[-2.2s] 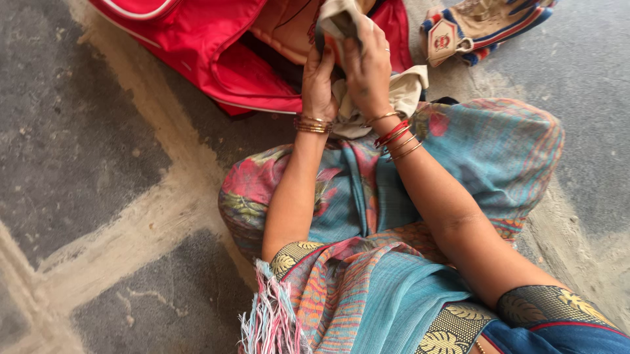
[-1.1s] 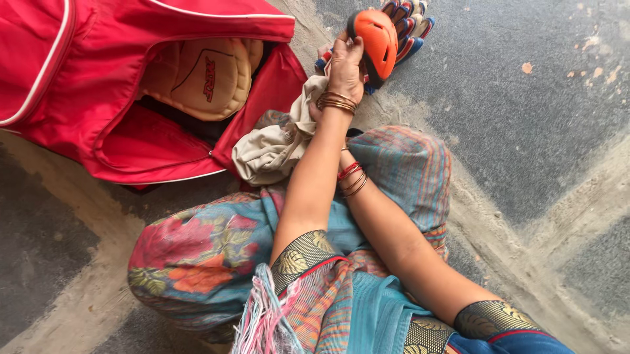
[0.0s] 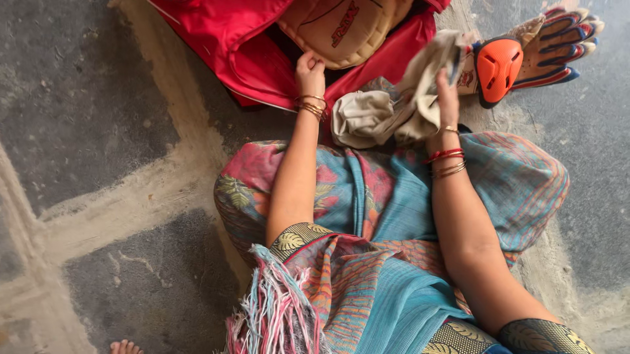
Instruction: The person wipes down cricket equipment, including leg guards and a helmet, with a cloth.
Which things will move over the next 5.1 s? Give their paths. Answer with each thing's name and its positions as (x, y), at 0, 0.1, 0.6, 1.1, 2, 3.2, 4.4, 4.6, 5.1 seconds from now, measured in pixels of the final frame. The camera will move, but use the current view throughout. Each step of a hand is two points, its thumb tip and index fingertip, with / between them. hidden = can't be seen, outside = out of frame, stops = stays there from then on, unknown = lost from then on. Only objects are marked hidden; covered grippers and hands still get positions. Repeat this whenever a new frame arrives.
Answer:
beige cloth: (399, 103) (391, 108) (389, 109) (393, 104) (391, 106) (386, 126) (386, 128) (375, 118) (370, 111)
beige MRF leg pads: (340, 28) (339, 25) (350, 17) (342, 13) (333, 3) (350, 44) (335, 58) (331, 51) (329, 47)
left hand: (322, 49)/(315, 39) (321, 51)/(310, 43) (327, 50)/(314, 48) (364, 64)/(342, 27) (351, 33)/(358, 13) (361, 79)/(363, 84) (266, 4)/outside (270, 8)/(272, 1) (275, 20)/(281, 14)
right hand: (442, 72)/(434, 69) (422, 75)/(415, 72) (416, 84)/(407, 82) (417, 78)/(406, 74) (412, 78)/(395, 79) (393, 81)/(396, 66) (389, 99)/(393, 101) (385, 76)/(385, 66) (378, 68)/(384, 57)

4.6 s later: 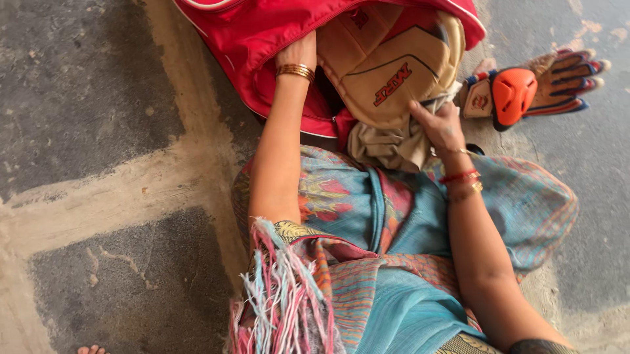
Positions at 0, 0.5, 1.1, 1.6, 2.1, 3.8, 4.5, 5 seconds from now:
beige cloth: (396, 144) (388, 137) (390, 139) (424, 135) (417, 110) (377, 46) (406, 29) (428, 74)
beige MRF leg pads: (389, 74) (383, 71) (434, 61) stops
navy cricket helmet with grille: hidden hidden (356, 78) (414, 74) (376, 98) (367, 124) stops
cream MRF arm guard: hidden hidden (384, 53) (407, 53) (354, 92) (387, 103) (390, 93) (369, 74)
left hand: (305, 29)/(307, 23) (306, 40)/(312, 36) (399, 89)/(389, 75) (428, 109)/(417, 98) (365, 58)/(351, 47) (348, 79)/(384, 71) (370, 97)/(383, 68) (346, 82)/(370, 68)
right hand: (412, 106)/(411, 98) (402, 98)/(407, 90) (402, 87)/(414, 73) (447, 94)/(451, 80) (408, 99)/(423, 70) (399, 70)/(394, 31) (404, 42)/(408, 8) (387, 83)/(384, 70)

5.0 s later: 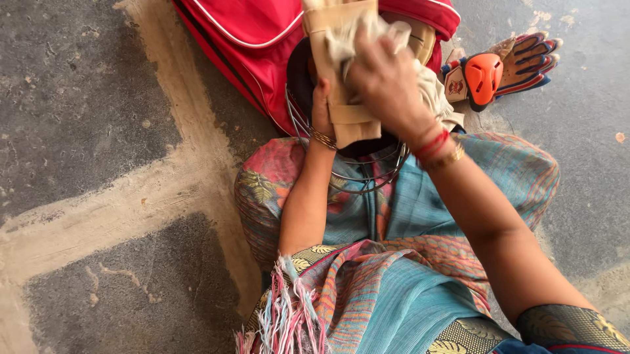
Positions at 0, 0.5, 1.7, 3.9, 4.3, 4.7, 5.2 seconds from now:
beige cloth: (404, 64) hidden (453, 79) (379, 85) (387, 77) (373, 92) (373, 95)
cream MRF arm guard: (346, 71) (346, 90) (353, 74) (321, 49) (348, 90) (311, 71) (304, 58)
left hand: (324, 81)/(347, 65) (306, 78)/(340, 58) (320, 69)/(329, 49) (308, 79)/(323, 62) (315, 78)/(318, 58) (287, 81)/(302, 61) (274, 84)/(298, 57)

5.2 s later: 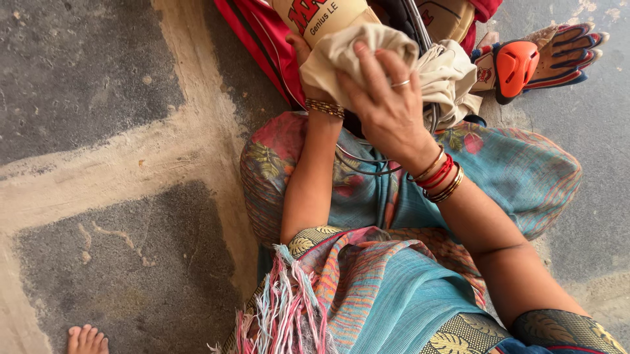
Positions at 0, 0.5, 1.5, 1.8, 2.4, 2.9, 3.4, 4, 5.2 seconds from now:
beige cloth: (399, 67) (401, 36) (403, 28) (395, 46) (404, 43) (425, 9) (410, 48) (430, 60) (404, 66)
cream MRF arm guard: (325, 18) (374, 46) (374, 77) (359, 22) (370, 28) (374, 62) (333, 20) (354, 56) (334, 55)
left hand: (289, 44)/(318, 16) (332, 40)/(341, 1) (335, 64)/(377, 54) (316, 49)/(346, 28) (320, 55)/(365, 33) (357, 59)/(367, 31) (294, 39)/(334, 15) (333, 57)/(360, 41) (286, 41)/(315, 19)
right hand: (362, 95)/(343, 68) (390, 69)/(418, 7) (350, 58)/outside (346, 93)/(356, 42) (366, 57)/(371, 14) outside (346, 84)/(352, 67) (359, 47)/(363, 30) (398, 49)/(407, 17)

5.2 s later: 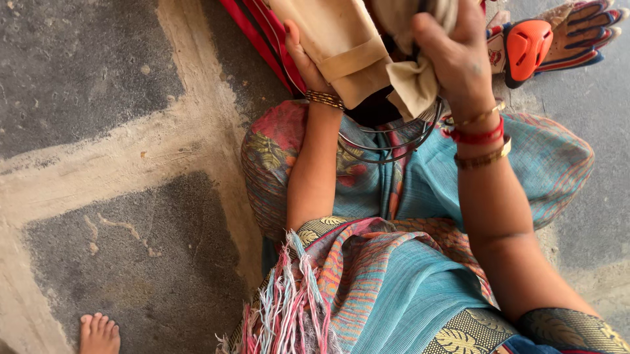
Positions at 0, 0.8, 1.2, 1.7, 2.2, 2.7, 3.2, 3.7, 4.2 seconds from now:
beige cloth: (413, 54) (408, 33) outside (417, 30) outside outside (414, 4) (437, 19) (512, 44)
cream MRF arm guard: (337, 41) (379, 23) (395, 49) outside (380, 12) outside outside outside outside
left hand: (285, 26)/(316, 2) (343, 35)/(363, 7) (362, 32)/(392, 18) (315, 14)/outside (337, 19)/outside (353, 16)/outside (372, 32)/outside (317, 18)/outside (445, 37)/outside
right hand: (407, 36)/(417, 0) (366, 48)/(361, 9) outside (337, 81)/(362, 9) outside outside outside (351, 21)/outside (502, 35)/outside

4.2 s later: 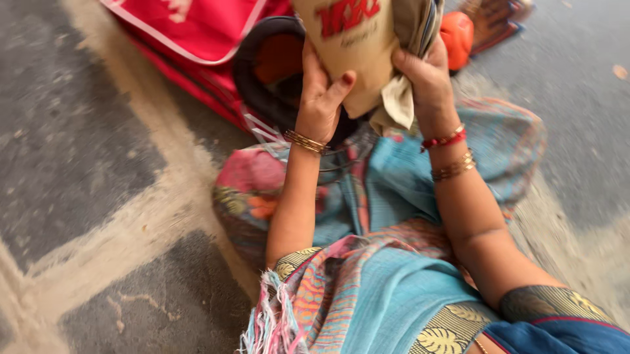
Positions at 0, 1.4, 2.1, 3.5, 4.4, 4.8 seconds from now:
beige cloth: (408, 59) (395, 62) (389, 70) (410, 23) (390, 58) (397, 33)
navy cricket helmet with grille: (290, 84) (290, 84) (300, 82) (373, 69) (370, 90) (392, 89)
cream MRF arm guard: (352, 44) (499, 28) (486, 16) stops
left hand: (347, 73)/(317, 26) (483, 47)/(460, 15) (307, 31)/(300, 26) (302, 50)/(307, 23) (335, 35)/(335, 21) (336, 32)/(349, 29)
right hand: (394, 56)/(397, 17) (430, 68)/(415, 63) (397, 60)/(387, 56) (413, 32)/(415, 5) (385, 100)/(383, 66) (373, 27)/(384, 20)

